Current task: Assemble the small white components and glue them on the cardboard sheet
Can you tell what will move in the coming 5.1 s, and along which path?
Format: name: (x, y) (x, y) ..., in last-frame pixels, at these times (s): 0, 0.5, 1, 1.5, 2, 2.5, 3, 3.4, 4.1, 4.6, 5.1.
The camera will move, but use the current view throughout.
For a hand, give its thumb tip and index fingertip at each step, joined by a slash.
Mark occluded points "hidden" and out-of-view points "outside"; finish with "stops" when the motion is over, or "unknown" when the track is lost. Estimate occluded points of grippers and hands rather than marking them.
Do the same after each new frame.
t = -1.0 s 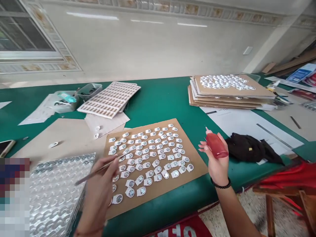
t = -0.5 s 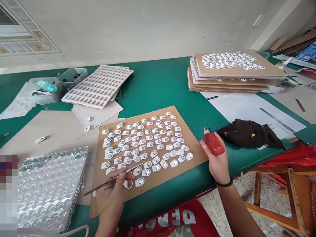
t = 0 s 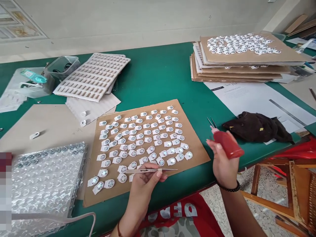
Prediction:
red glue squeeze bottle: (228, 144) (200, 114) (194, 121) (189, 129) (184, 134) (183, 143) (183, 145) (182, 144) (183, 144) (186, 146) (188, 137)
thin flat metal pick tool: (148, 170) (157, 201) (179, 197) (184, 196) (187, 197) (186, 197) (187, 196) (187, 196) (186, 196) (186, 193) (160, 176)
left hand: (161, 168)/(158, 169) (164, 182)/(171, 174) (180, 189)/(183, 185) (181, 187)/(184, 180) (182, 185)/(185, 179) (182, 184)/(184, 179) (182, 185)/(184, 180) (182, 185)/(184, 180) (183, 183)/(184, 179) (182, 181)/(184, 178) (169, 166)/(173, 163)
right hand: (218, 144)/(228, 133) (203, 106)/(193, 119) (195, 114)/(189, 124) (188, 128)/(181, 134) (182, 137)/(176, 137) (174, 153)/(174, 149) (173, 154)/(176, 153) (171, 153)/(175, 151) (171, 152)/(176, 150) (172, 152)/(175, 150) (181, 143)/(185, 146)

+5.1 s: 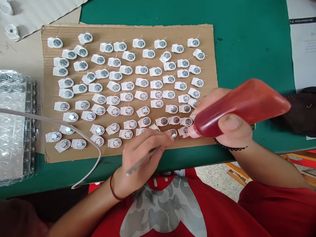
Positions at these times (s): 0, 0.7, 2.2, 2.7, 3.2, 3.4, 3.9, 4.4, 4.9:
red glue squeeze bottle: (238, 109) (211, 132) hidden (222, 111) (213, 118) (211, 119) (212, 114) stops
thin flat metal pick tool: (147, 157) (144, 137) (129, 138) (134, 138) (133, 136) stops
left hand: (164, 143)/(172, 143) (165, 134)/(169, 135) (163, 135)/(167, 134) (164, 135)/(167, 134) stops
right hand: (213, 122)/(211, 126) (180, 145)/(189, 137) unknown

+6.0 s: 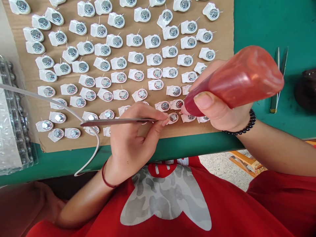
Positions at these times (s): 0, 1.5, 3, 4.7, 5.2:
red glue squeeze bottle: (234, 80) hidden (266, 21) stops
thin flat metal pick tool: (123, 121) (167, 143) stops
metal tweezers: (279, 78) (279, 78) (279, 78) (276, 85) (241, 130)
small white component with metal disc: (173, 118) (173, 118) (172, 115) (138, 145) (128, 156)
left hand: (165, 120)/(167, 119) (152, 152)/(167, 142) (189, 127)/(170, 111) (131, 149)/(132, 148) (125, 158)/(122, 159)

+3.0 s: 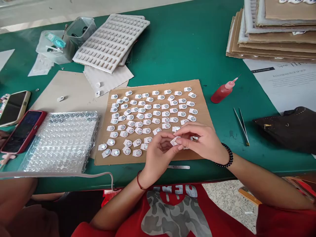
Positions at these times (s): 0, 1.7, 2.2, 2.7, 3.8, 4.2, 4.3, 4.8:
metal tweezers: (242, 126) (239, 127) (218, 153) (183, 193) (182, 200) (179, 197) (179, 197) (180, 183)
small white component with metal disc: (176, 141) (157, 158) (148, 170) (160, 174) stops
left hand: (182, 145)/(174, 138) (156, 155)/(156, 156) (149, 167)/(147, 168) (159, 174)/(161, 172) stops
right hand: (177, 141)/(175, 137) (242, 134)/(243, 128) unknown

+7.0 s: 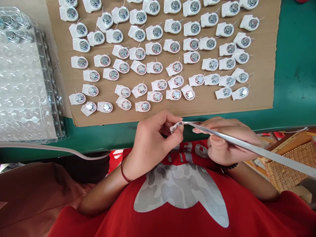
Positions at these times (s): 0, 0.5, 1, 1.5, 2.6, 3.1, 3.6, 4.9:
metal tweezers: (252, 148) (255, 147) (305, 139) hidden (240, 103) hidden outside outside
small white component with metal disc: (177, 126) (176, 126) (190, 132) (194, 133) (211, 90) (211, 87) stops
left hand: (181, 130)/(180, 125) (182, 129)/(182, 122) (176, 138)/(189, 122) (174, 140)/(198, 126) (189, 117)/(178, 84) (182, 124)/(174, 108) unknown
right hand: (212, 135)/(205, 137) (215, 131)/(207, 136) (225, 124)/(224, 118) (251, 121)/(265, 95) (211, 98)/(214, 83) outside outside outside

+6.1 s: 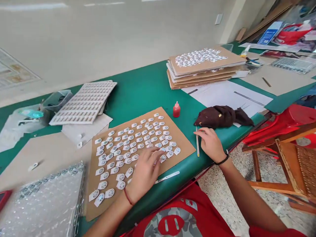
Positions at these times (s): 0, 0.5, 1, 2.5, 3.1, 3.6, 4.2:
left hand: (159, 158)/(164, 152) (157, 158)/(160, 155) (162, 161)/(164, 156) (161, 160)/(164, 157) (146, 152)/(149, 148) (142, 152)/(144, 148) (137, 193)/(135, 182)
right hand: (200, 137)/(193, 135) (175, 153)/(172, 151) (169, 161)/(169, 161) (182, 145)/(182, 143) (170, 160)/(163, 158) (167, 160)/(163, 159) (178, 124)/(177, 115)

